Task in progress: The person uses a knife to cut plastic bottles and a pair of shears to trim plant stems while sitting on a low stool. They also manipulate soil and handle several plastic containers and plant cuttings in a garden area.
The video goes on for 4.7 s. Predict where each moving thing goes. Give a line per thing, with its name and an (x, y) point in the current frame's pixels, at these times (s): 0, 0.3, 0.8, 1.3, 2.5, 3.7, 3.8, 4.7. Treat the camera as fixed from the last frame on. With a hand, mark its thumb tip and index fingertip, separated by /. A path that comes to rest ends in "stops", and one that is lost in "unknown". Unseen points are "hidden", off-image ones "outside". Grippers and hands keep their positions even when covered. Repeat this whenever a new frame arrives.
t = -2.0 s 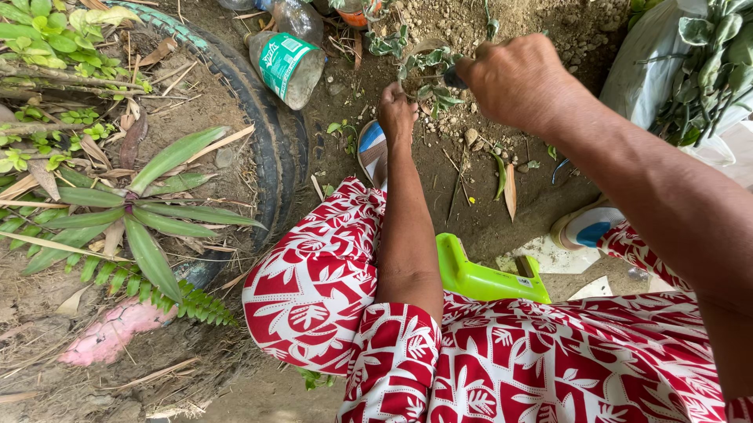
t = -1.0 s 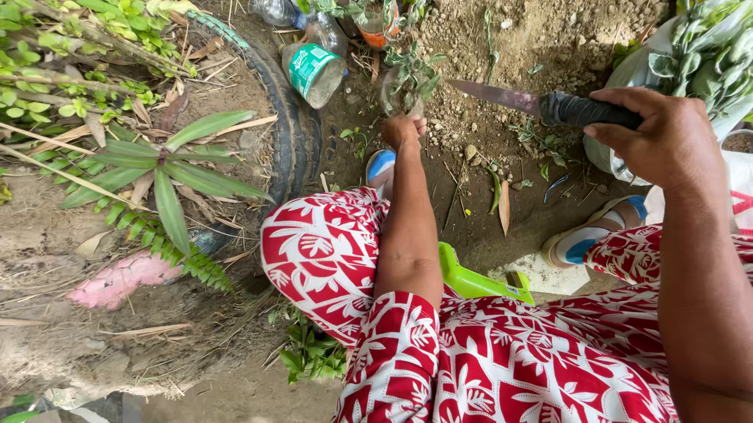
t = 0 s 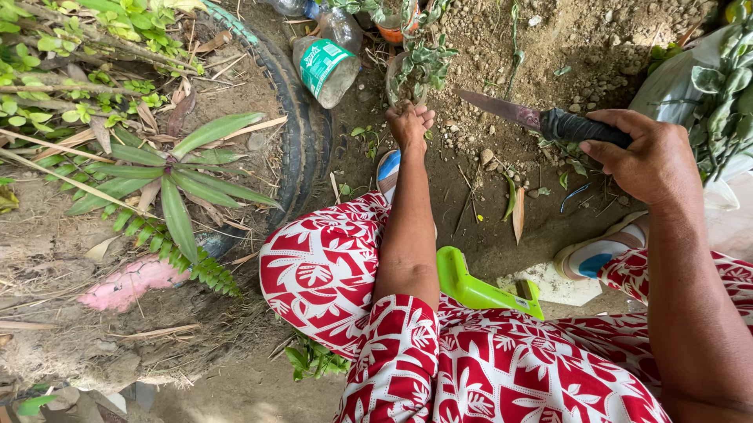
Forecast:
knife with black wrapped handle: (541, 121) (519, 122) (431, 107) (418, 48) (379, 27) outside outside (428, 16)
cut Sprite bottle with teal label: (326, 69) (326, 69) (330, 56) outside hidden outside outside hidden
left hand: (406, 102)/(404, 104) (401, 108)/(396, 103) (344, 84)/(335, 81) outside (364, 53)/(351, 53) (322, 6)/(312, 7) (326, 23)/(317, 23) (370, 85)/(375, 91)
right hand: (584, 146)/(598, 113) (571, 144)/(583, 108) (475, 122)/(477, 106) (464, 69)/(473, 49) (405, 40)/(407, 24) outside outside (471, 34)/(476, 5)

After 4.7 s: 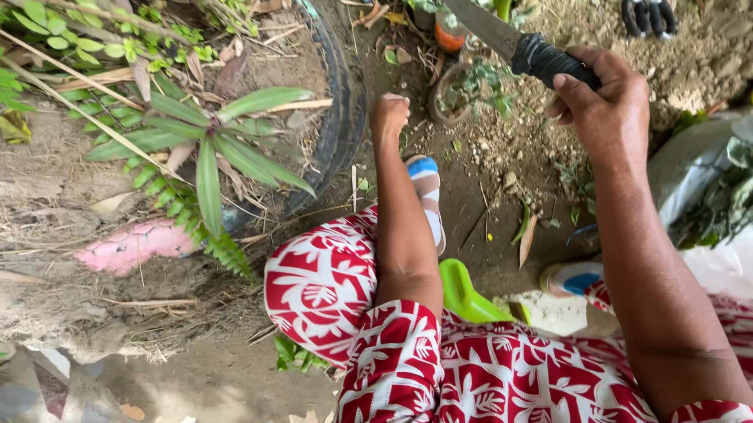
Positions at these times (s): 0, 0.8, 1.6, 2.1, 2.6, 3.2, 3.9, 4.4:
knife with black wrapped handle: (518, 49) (531, 136) (515, 113) (493, 84) (488, 85) (501, 94) (563, 163) (740, 234)
clear bottle planter with variegated cuttings: (459, 92) (446, 96) (386, 51) outside outside (399, 1) (435, 40) (435, 40)
left hand: (408, 98)/(410, 105) (441, 122)/(446, 121) (385, 71)/(393, 72) (386, 26)/(396, 26) (399, 12)/(407, 17) (407, 19)/(397, 27) (432, 112)/(417, 114) (545, 148)/(530, 136)
right hand: (558, 77)/(567, 51) (574, 168)/(583, 142) (557, 143)/(564, 117) (530, 108)/(538, 85) (521, 106)/(528, 85) (534, 118)/(541, 98) (590, 198)/(599, 180) outside

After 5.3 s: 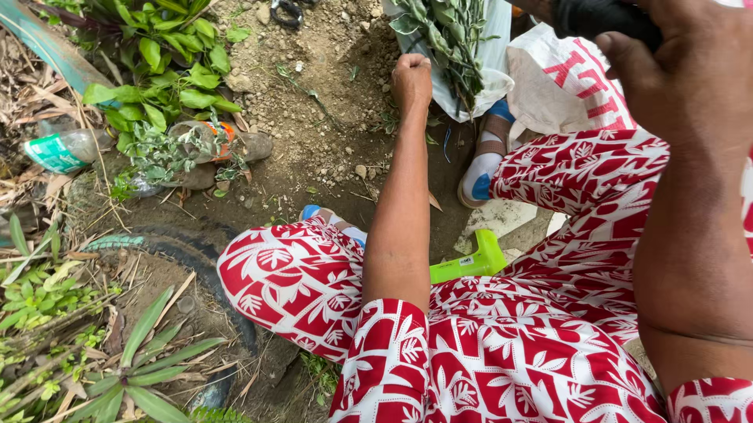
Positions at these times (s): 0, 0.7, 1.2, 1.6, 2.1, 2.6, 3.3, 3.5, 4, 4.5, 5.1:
knife with black wrapped handle: (565, 14) (720, 33) (692, 87) outside outside outside outside outside outside outside outside
white flour sack with red print: (571, 82) (606, 81) (633, 86) (637, 69) (618, 59) (622, 55) (641, 37) (652, 23) (664, 15) (655, 34) (662, 36)
small bottle with orange label: hidden hidden hidden (622, 61) (622, 61) (622, 61) (622, 61) (622, 61) (617, 62) (612, 64) (599, 68)
left hand: (426, 62)/(423, 62) (543, 67)/(556, 55) (548, 38)/(584, 9) (593, 39)/(615, 36) (614, 44)/(616, 34) (578, 75)/(589, 68) (614, 36)/(625, 18) (634, 32)/(647, 15) (613, 44)/(631, 24) (588, 65)/(599, 47) (570, 111)/(556, 68)
right hand: (606, 46)/(623, 9) (732, 51)/(747, 35) (737, 109)/outside outside outside outside outside outside outside outside outside

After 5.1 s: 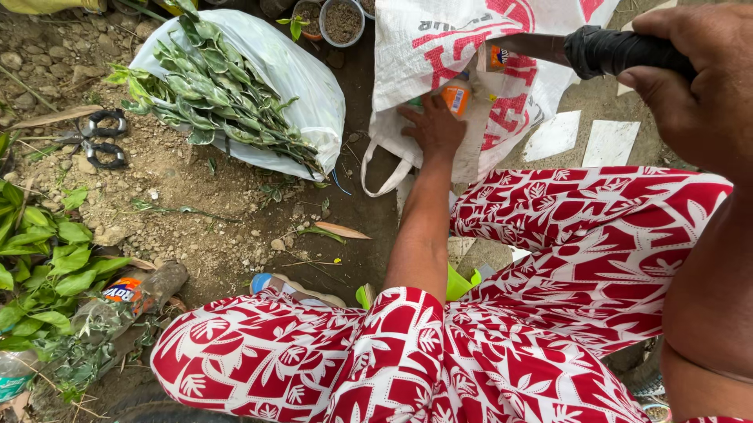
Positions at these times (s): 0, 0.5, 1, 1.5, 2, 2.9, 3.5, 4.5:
knife with black wrapped handle: (573, 49) (564, 58) (427, 186) (424, 162) (592, 89) (645, 55) (431, 161) (255, 220)
white flour sack with red print: (476, 76) (414, 185) (414, 185) (414, 185) (465, 120) (488, 63) (460, 110) (460, 110)
small bottle with orange label: (454, 99) (452, 119) (349, 216) (270, 171) stops
clear bottle with green label: (419, 103) (415, 112) (336, 197) (258, 190) stops
small bottle with yellow label and blue cap: (513, 72) (513, 72) (513, 72) (513, 72) (513, 72) (501, 88) (386, 166) (274, 223)
left hand: (463, 123)/(433, 91) (452, 144)/(435, 112) (349, 232)/(349, 213) (326, 196)/(291, 188) (450, 137)/(452, 128) (496, 112)/(480, 89) (371, 175)/(370, 157) (278, 246)/(265, 241)
right hand: (621, 67)/(645, 29) (607, 79)/(617, 41) (478, 186)/(463, 157) (455, 159)/(449, 132) (617, 99)/(619, 75) (702, 81)/(720, 37) (468, 159)/(463, 137) (287, 220)/(280, 200)

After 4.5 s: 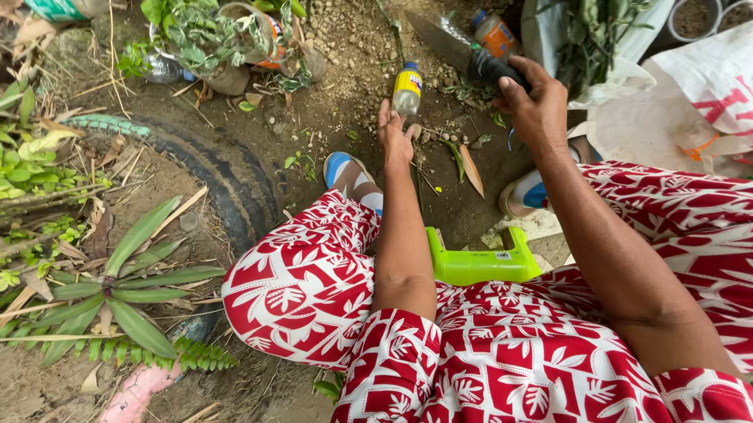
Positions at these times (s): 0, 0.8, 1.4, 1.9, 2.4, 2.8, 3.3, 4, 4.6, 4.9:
knife with black wrapped handle: (471, 59) (474, 82) (490, 120) (477, 123) (474, 121) (475, 122) (472, 130) (471, 99) (450, 111) (443, 111)
small bottle with yellow label and blue cap: (407, 90) (420, 101) (424, 101) (428, 102) (429, 103) (429, 103) (435, 101) (433, 94) stops
left hand: (397, 113)/(386, 100) (425, 123)/(404, 94) (421, 125)/(408, 94) (421, 124)/(410, 94) (426, 124)/(412, 95) (424, 123)/(412, 93) (432, 121)/(424, 98) (437, 118)/(418, 90) (427, 120)/(416, 101) (430, 121)/(413, 102)
right hand: (504, 82)/(511, 59) (508, 115)/(500, 103) (514, 147)/(510, 122) (497, 150)/(493, 122) (495, 148)/(492, 121) (494, 148)/(491, 121) (498, 138)/(492, 131) (495, 134)/(501, 100) (470, 138)/(481, 127) (465, 137)/(478, 129)

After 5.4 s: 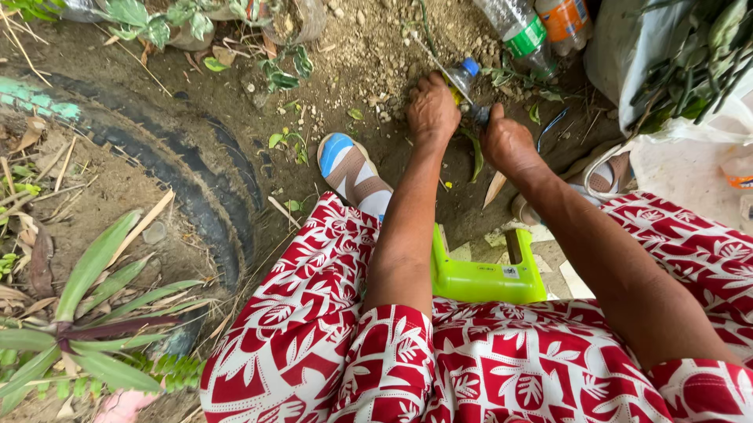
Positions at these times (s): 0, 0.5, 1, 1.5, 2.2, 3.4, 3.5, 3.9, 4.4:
knife with black wrapped handle: (460, 92) (471, 101) (473, 100) (474, 101) (478, 74) (465, 79) (464, 79) (470, 91) (470, 81)
left hand: (451, 109)/(429, 80) (441, 92)/(431, 85) (443, 85)/(434, 80) (444, 98)/(430, 75) (453, 102)/(440, 63) (454, 101)/(431, 69) (454, 101)/(432, 69) (455, 100)/(431, 69) (448, 85)/(435, 73)
right hand: (485, 128)/(496, 119) (492, 143)/(508, 129) (489, 143)/(505, 133) (486, 143)/(505, 123) (490, 122)/(501, 101) (481, 123)/(498, 109) (477, 123)/(496, 106) (484, 135)/(503, 118) (487, 127)/(506, 107)

